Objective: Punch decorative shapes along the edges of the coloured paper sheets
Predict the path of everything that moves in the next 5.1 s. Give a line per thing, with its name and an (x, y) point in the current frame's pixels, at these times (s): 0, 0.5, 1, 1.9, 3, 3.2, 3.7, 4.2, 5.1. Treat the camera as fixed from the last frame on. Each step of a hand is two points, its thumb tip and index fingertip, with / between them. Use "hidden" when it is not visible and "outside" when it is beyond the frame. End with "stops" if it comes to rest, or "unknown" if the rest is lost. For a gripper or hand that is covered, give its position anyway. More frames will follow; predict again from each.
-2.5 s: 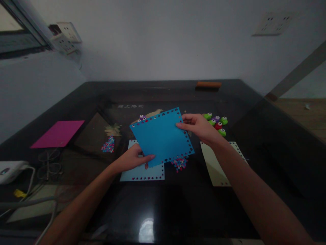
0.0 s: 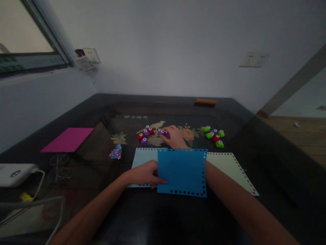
bright blue paper sheet: (182, 171) (178, 155) (170, 143) (167, 141) (170, 143) stops
purple craft punch: (167, 134) (179, 144) (196, 157) (184, 166) stops
left hand: (166, 183)/(161, 184) (169, 172)/(165, 175) (170, 163)/(166, 168) (173, 164)/(169, 163) (176, 166)/(173, 163) stops
right hand: (161, 135)/(161, 131) (190, 145)/(186, 140) (192, 158)/(192, 153) (183, 167)/(181, 163) (181, 171)/(178, 165) stops

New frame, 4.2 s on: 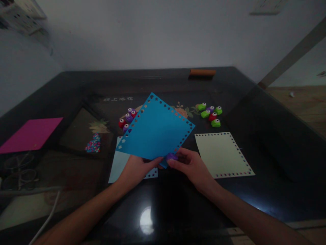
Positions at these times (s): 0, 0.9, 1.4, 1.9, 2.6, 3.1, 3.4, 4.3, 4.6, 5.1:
bright blue paper sheet: (155, 129) (156, 130) (159, 129) (157, 127) (158, 128) (157, 132) (154, 133) (146, 127) (147, 127) (149, 128)
purple craft punch: (172, 159) (172, 158) (174, 157) (174, 156) (174, 157) (173, 158) (172, 159) (164, 151) (165, 152) (166, 153)
left hand: (163, 157)/(161, 156) (163, 157)/(161, 154) (165, 155)/(163, 155) (163, 153)/(162, 157) (164, 155)/(163, 157) (166, 156)/(168, 150) (168, 159)/(167, 151) (160, 149)/(161, 146) (161, 150)/(160, 146) (164, 152)/(162, 146)
right hand: (167, 162)/(166, 156) (168, 161)/(167, 157) (169, 159)/(170, 155) (169, 160)/(169, 154) (169, 162)/(168, 152) (168, 161)/(168, 156) (165, 166)/(167, 158) (176, 152)/(172, 148) (176, 160)/(172, 155) (175, 155)/(173, 152)

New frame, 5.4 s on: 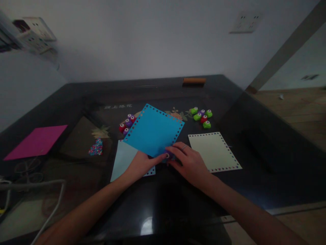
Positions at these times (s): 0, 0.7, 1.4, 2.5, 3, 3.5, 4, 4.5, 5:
bright blue paper sheet: (154, 131) (172, 137) (171, 138) (160, 123) (154, 128) (160, 126) (168, 132) (182, 141) (204, 142)
purple craft punch: (169, 155) (184, 160) (184, 162) (196, 145) (200, 122) stops
left hand: (167, 154)/(167, 143) (177, 156)/(179, 160) (177, 159)/(182, 154) (160, 139)/(161, 138) (155, 136)/(154, 133) (159, 138)/(157, 132) (165, 143)/(164, 136) (178, 150)/(179, 142) (192, 141)/(193, 144)
right hand: (170, 160)/(165, 150) (184, 165)/(183, 157) (184, 166)/(183, 161) (195, 148)/(193, 140) (199, 123)/(197, 120) (201, 124)/(200, 118) (210, 124)/(207, 119) (203, 128)/(198, 129) (218, 137)/(217, 135)

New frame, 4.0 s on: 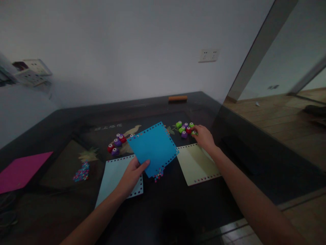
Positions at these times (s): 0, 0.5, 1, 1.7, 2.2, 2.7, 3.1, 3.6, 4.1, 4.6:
bright blue paper sheet: (153, 148) (165, 155) (186, 152) (196, 155) (203, 158) (201, 160) (201, 160) (199, 161) stops
left hand: (150, 159)/(151, 152) (161, 163)/(163, 156) (175, 153)/(177, 156) (172, 157)/(171, 143) (181, 173)/(186, 164) (184, 176)/(186, 163) stops
right hand: (193, 135)/(191, 131) (183, 140)/(180, 141) (197, 147)/(198, 145) (204, 147)/(204, 138) (211, 152)/(206, 141) (207, 153)/(204, 142) (207, 153)/(204, 142) (206, 154)/(203, 143) (206, 152)/(205, 141) (207, 154)/(203, 144)

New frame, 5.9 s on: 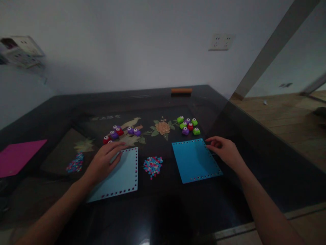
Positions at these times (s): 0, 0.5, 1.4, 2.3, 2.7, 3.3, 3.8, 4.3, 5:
pale blue paper sheet: (117, 174) (117, 174) (117, 174) (116, 173) (112, 170) (117, 159) (126, 142) (126, 137) (127, 138)
left hand: (122, 154)/(129, 148) (110, 153)/(114, 148) (115, 166)/(115, 152) (113, 164)/(113, 153) (107, 153)/(107, 150) (105, 148)/(107, 144) (116, 157)/(116, 162) (118, 152)/(119, 158) (117, 152)/(120, 157)
right hand: (207, 145)/(206, 142) (201, 139)/(200, 138) (132, 161)/(134, 146) (133, 161)/(129, 151) (132, 154)/(131, 153) (134, 142)/(141, 143) (142, 130)/(142, 128) (137, 145)/(137, 140) (137, 146)/(137, 136)

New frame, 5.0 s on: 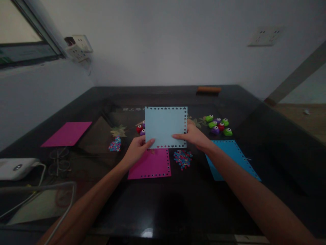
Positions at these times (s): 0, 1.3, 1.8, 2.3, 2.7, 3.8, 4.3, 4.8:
pale blue paper sheet: (166, 127) (203, 129) (203, 128) (203, 128) (205, 127) (201, 131) (200, 133) (199, 132)
purple craft punch: (143, 133) (143, 133) (147, 128) (171, 149) stops
left hand: (155, 140)/(155, 145) (144, 135)/(143, 130) (151, 131)/(147, 127) (177, 153)/(176, 146) (176, 150)/(175, 142) (176, 153)/(174, 149) stops
right hand: (173, 137)/(171, 128) (205, 139)/(204, 136) (205, 139)/(204, 136) (203, 140)/(202, 138) (203, 140)/(203, 140) (200, 143)/(209, 154) (200, 145)/(199, 146) (199, 145)/(198, 145)

